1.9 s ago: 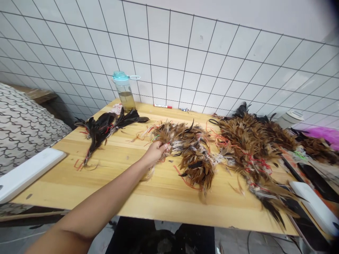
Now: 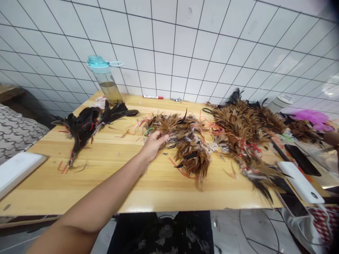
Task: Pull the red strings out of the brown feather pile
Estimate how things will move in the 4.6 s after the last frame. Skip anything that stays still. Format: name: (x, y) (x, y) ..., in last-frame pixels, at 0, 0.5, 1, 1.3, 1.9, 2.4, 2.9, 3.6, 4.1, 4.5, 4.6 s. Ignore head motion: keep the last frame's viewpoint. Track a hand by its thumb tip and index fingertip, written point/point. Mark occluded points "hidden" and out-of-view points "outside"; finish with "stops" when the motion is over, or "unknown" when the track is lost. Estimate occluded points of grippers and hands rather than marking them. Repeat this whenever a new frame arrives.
loose pile of brown feathers with strings: (180, 140) (180, 140) (180, 140) (180, 140) (180, 140) (180, 138) (182, 140) (191, 140) (187, 138) (184, 138) (184, 137)
tuft of light brown feathers: hidden hidden hidden hidden hidden hidden (169, 125) (176, 119) hidden hidden hidden
left hand: (170, 136)/(166, 137) (170, 137)/(166, 138) (170, 137)/(166, 138) (171, 137)/(166, 139) (166, 135)/(163, 137) (168, 137)/(167, 138) (167, 137)/(164, 139) (180, 128)/(175, 130) unknown

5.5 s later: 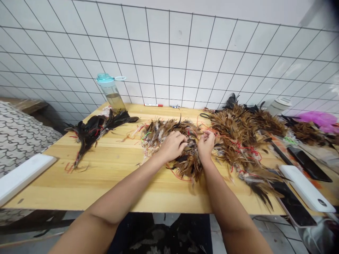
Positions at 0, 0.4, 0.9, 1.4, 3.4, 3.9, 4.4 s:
loose pile of brown feathers with strings: (175, 143) (172, 143) (173, 142) (172, 140) (174, 142) (174, 140) (171, 136)
small bunch of dark and brown feathers: hidden hidden hidden (181, 141) hidden (203, 126) hidden
left hand: (186, 143)/(187, 143) (185, 147)/(186, 148) (172, 138)/(174, 139) (176, 140)/(178, 140) (181, 150)/(184, 149) (203, 174)/(203, 163) (179, 150)/(183, 148)
right hand: (203, 136)/(204, 133) (196, 136)/(195, 134) (179, 143)/(178, 140) (185, 138)/(184, 145) unknown

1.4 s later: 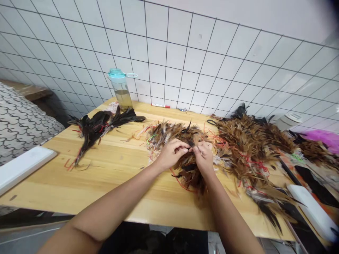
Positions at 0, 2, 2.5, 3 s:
loose pile of brown feathers with strings: (181, 147) (182, 149) (182, 146) (177, 141)
small bunch of dark and brown feathers: (191, 150) hidden (215, 135) hidden
left hand: (186, 148)/(187, 148) (190, 159)/(192, 158) (210, 187)/(211, 175) (185, 157)/(189, 155)

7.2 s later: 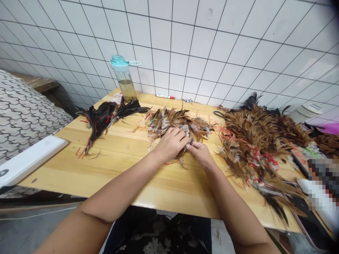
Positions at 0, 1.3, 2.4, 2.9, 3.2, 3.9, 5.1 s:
small bunch of dark and brown feathers: (190, 140) (187, 139) (191, 137) (195, 135) (194, 136) (183, 138) (183, 137)
left hand: (187, 143)/(188, 140) (186, 138)/(182, 141) (186, 139)/(185, 140) (169, 155)/(173, 157) (173, 147)/(174, 149) (181, 142)/(178, 141) (184, 145)/(181, 144)
right hand: (186, 146)/(187, 150) (187, 144)/(185, 143) (189, 143)/(189, 147) (194, 139)/(192, 144) (192, 140)/(190, 144) (183, 145)/(188, 153) (179, 148)/(178, 151)

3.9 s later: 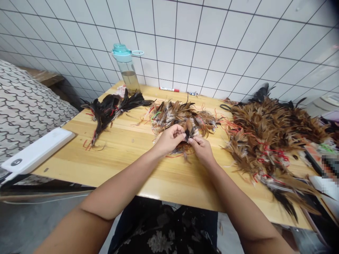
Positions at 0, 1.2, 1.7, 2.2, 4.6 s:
left hand: (186, 135)/(184, 134) (190, 138)/(187, 138) (182, 143)/(186, 147) (185, 145)/(189, 146) (193, 139)/(188, 138)
right hand: (188, 138)/(194, 147) (185, 142)/(183, 145) unknown

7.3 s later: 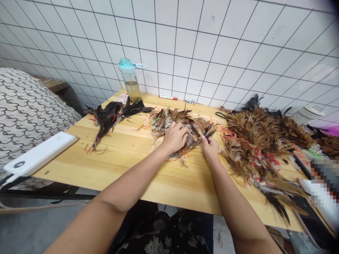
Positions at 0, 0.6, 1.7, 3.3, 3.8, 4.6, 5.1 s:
left hand: (186, 133)/(188, 133) (188, 131)/(192, 133) (194, 139)/(192, 138) (191, 138)/(194, 140) (192, 133)/(195, 129) (196, 139)/(194, 141) (197, 142)/(192, 142)

